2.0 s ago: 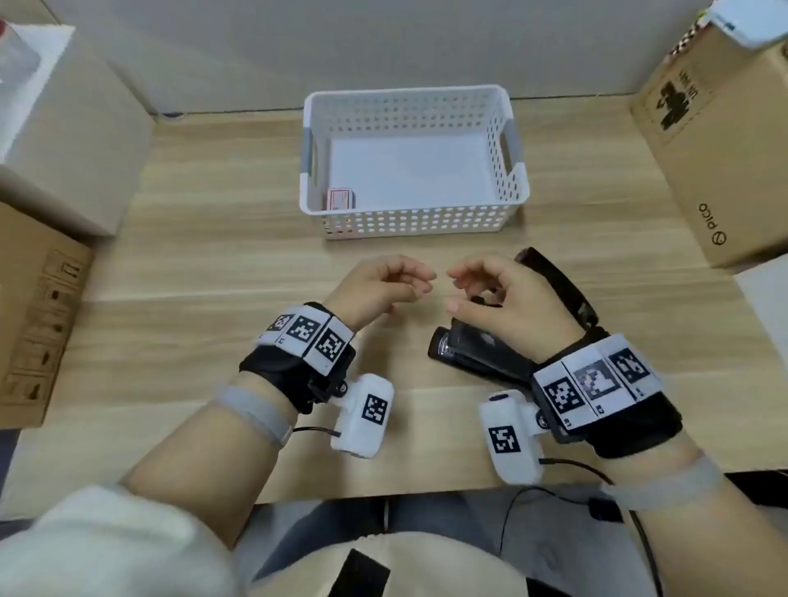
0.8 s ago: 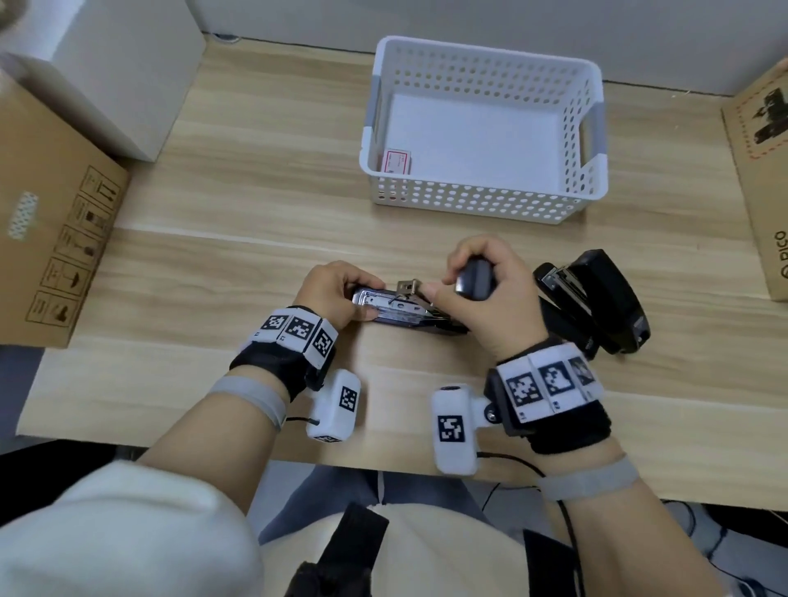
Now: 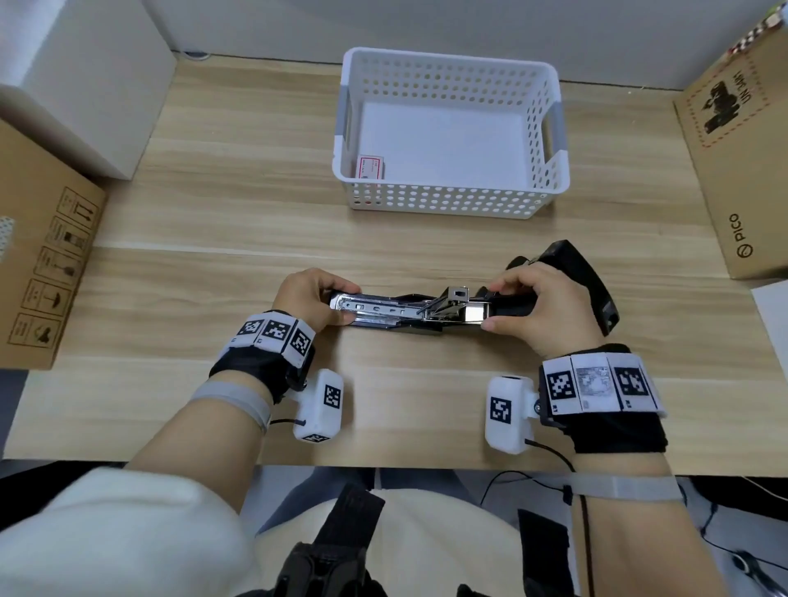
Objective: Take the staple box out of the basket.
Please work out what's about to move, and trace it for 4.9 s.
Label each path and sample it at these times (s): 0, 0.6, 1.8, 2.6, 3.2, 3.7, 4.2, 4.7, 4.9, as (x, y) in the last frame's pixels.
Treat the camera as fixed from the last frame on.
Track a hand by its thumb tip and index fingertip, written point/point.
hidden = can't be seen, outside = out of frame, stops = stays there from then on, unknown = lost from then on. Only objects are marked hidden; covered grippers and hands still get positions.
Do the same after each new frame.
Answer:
grey and black stapler: (428, 311) (480, 305) stops
red and white staple box: (369, 169) (369, 169) (384, 131) (303, 166) (284, 223) (308, 228) (316, 224) (313, 222) (319, 226)
left hand: (353, 316)/(357, 288) (319, 211)/(325, 203) (344, 151)/(330, 148) (295, 173)/(293, 148) (290, 256)/(284, 208) (304, 260)/(304, 218) (309, 251)/(311, 217) (312, 231)/(320, 223) (311, 231)/(317, 227)
right hand: (477, 326)/(485, 292) (378, 133)/(379, 126) (394, 122)/(383, 115) (326, 169)/(353, 166) (320, 223)/(317, 227) (351, 230)/(342, 236) (361, 228)/(366, 231) (347, 230)/(344, 210) (356, 224)/(356, 200)

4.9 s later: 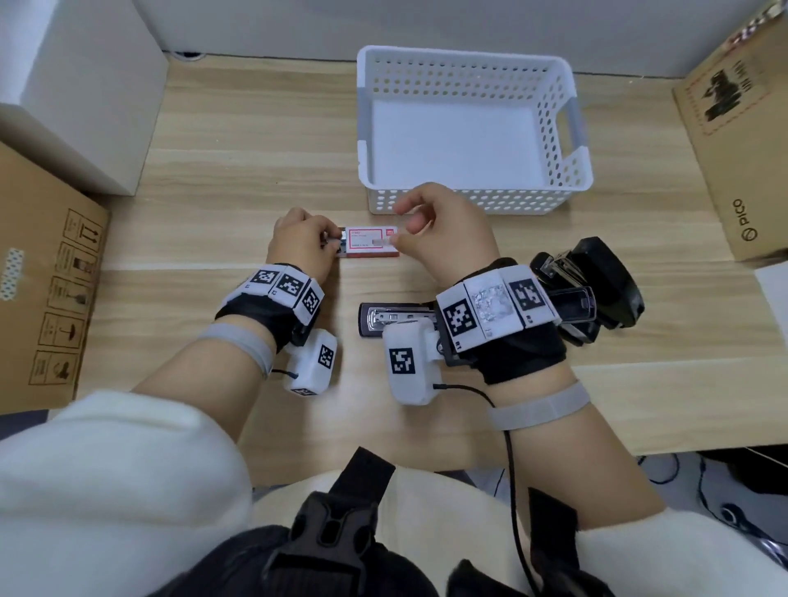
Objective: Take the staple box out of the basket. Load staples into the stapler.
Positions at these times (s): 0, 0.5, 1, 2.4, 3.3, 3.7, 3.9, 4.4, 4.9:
grey and black stapler: (412, 319) (412, 319) (425, 302) (407, 282) stops
short strip of staples: hidden hidden hidden (349, 264) (363, 279) (363, 279) (364, 281) (364, 284) hidden
left hand: (333, 239)/(337, 234) (332, 246)/(333, 241) (333, 246)/(338, 239) (352, 265)/(358, 248) (367, 277)/(368, 264) (366, 280)/(367, 264) (367, 281)/(368, 267) (371, 294)/(369, 255) (324, 240)/(324, 230)
right hand: (394, 234)/(396, 210) (463, 318)/(465, 276) (475, 280)/(453, 271) (440, 275)/(427, 255) stops

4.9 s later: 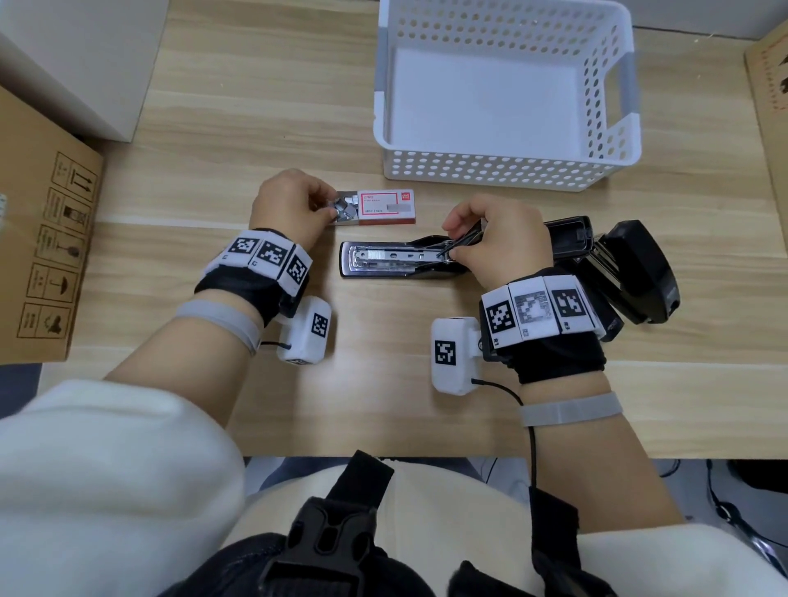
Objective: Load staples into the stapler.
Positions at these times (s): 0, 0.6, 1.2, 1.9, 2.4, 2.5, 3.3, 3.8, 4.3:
short strip of staples: hidden hidden (369, 224) (394, 252) (393, 252) (395, 252) hidden hidden hidden
left hand: (333, 204)/(334, 193) (339, 203)/(332, 204) (376, 233)/(376, 210) (401, 257)/(401, 240) (400, 257)/(400, 241) (401, 256)/(401, 240) (384, 268)/(393, 247) (321, 202)/(322, 195) (315, 206)/(319, 195)

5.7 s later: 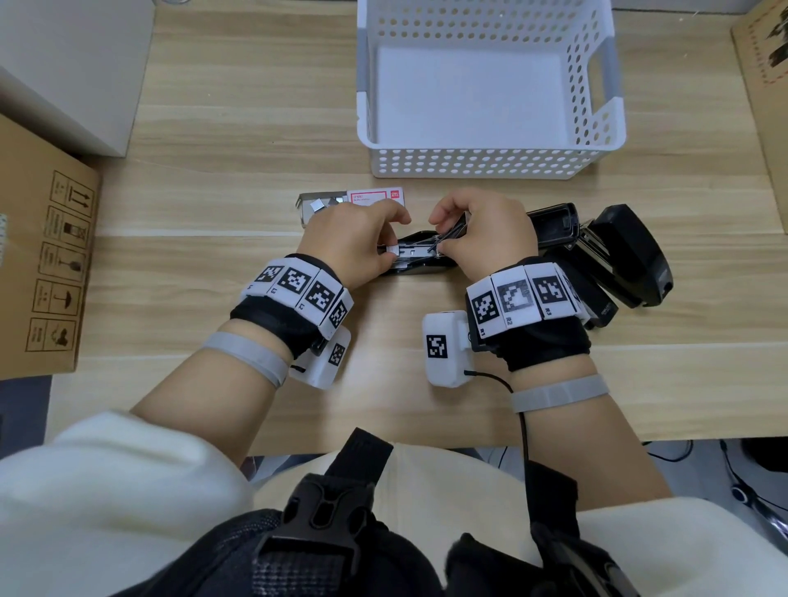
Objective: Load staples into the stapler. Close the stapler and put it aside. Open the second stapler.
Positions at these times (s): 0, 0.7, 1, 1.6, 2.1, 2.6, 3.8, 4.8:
grey and black stapler: (421, 251) (418, 252) (436, 249) (428, 245) (363, 243) (290, 262) (191, 199) (191, 199)
slim black stapler: (593, 295) (593, 295) (593, 295) (593, 295) (593, 295) (593, 295) hidden (498, 268)
left hand: (390, 248)/(403, 218) (387, 263)/(396, 248) (386, 263)/(394, 248) (379, 264)/(386, 249) (369, 267)/(351, 228) (263, 272)/(243, 234) (381, 175)/(395, 142) (475, 289)/(471, 262)
right hand: (447, 244)/(431, 223) (440, 245)/(430, 219) (474, 243)/(484, 192) (448, 242)/(437, 184) (357, 266)/(349, 223) (341, 302)/(316, 260) (460, 202)/(458, 165) (496, 284)/(474, 244)

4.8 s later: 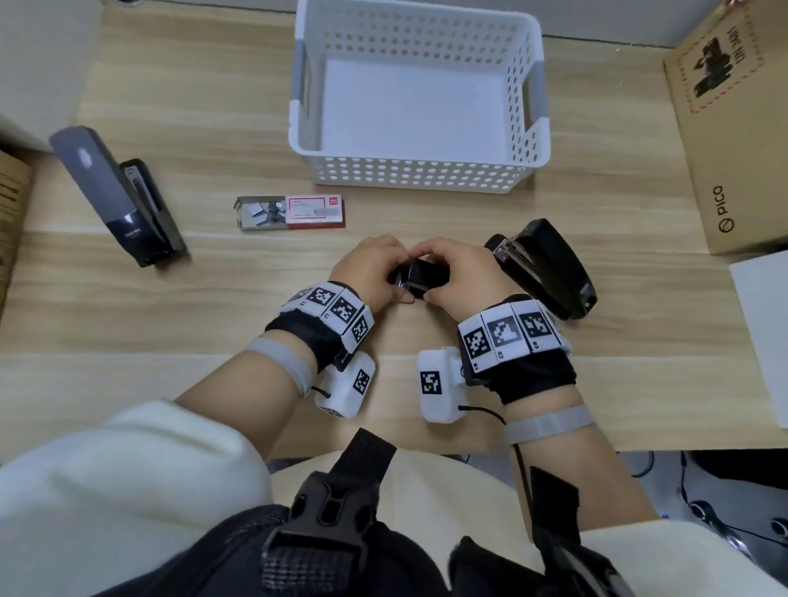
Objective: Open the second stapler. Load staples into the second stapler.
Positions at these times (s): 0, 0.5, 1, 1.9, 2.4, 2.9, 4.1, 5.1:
slim black stapler: (420, 276) (345, 275) (366, 275) (357, 273) stops
left hand: (413, 297)/(411, 270) (315, 295)/(318, 262) (306, 290)/(309, 259) (264, 222)/(260, 214) (260, 218)/(270, 213) (263, 204)/(264, 209) (298, 239)/(303, 226) (312, 279)/(312, 250)
right hand: (427, 292)/(407, 252) (367, 248)/(370, 229) (421, 267)/(422, 254) (340, 279)/(338, 257) stops

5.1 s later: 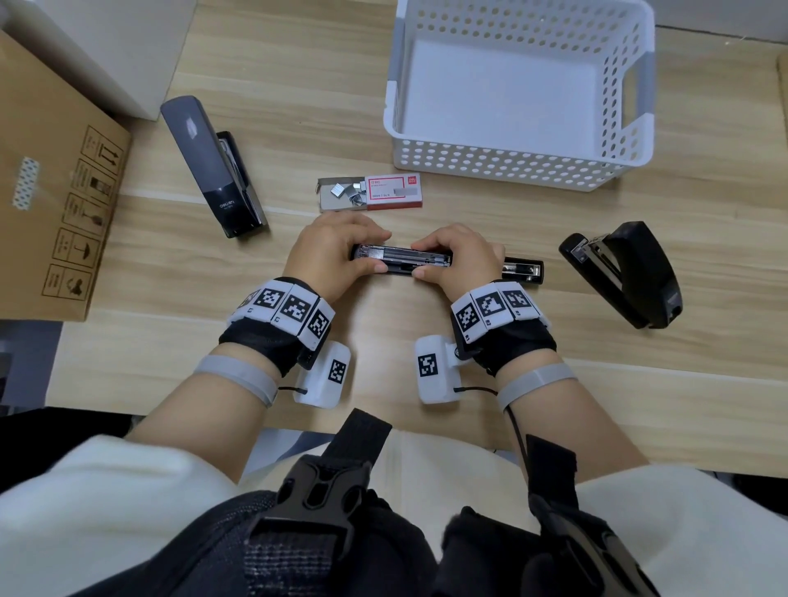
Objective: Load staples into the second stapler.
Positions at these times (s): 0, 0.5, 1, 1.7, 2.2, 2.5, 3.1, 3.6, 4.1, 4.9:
left hand: (387, 264)/(388, 235) (378, 264)/(379, 249) (335, 191)/(344, 181) (344, 174)/(346, 164) (388, 245)/(391, 212) (384, 247)/(394, 211) (383, 246)/(393, 215) (385, 258)/(390, 240) (353, 179)/(362, 172) (341, 181)/(344, 175)

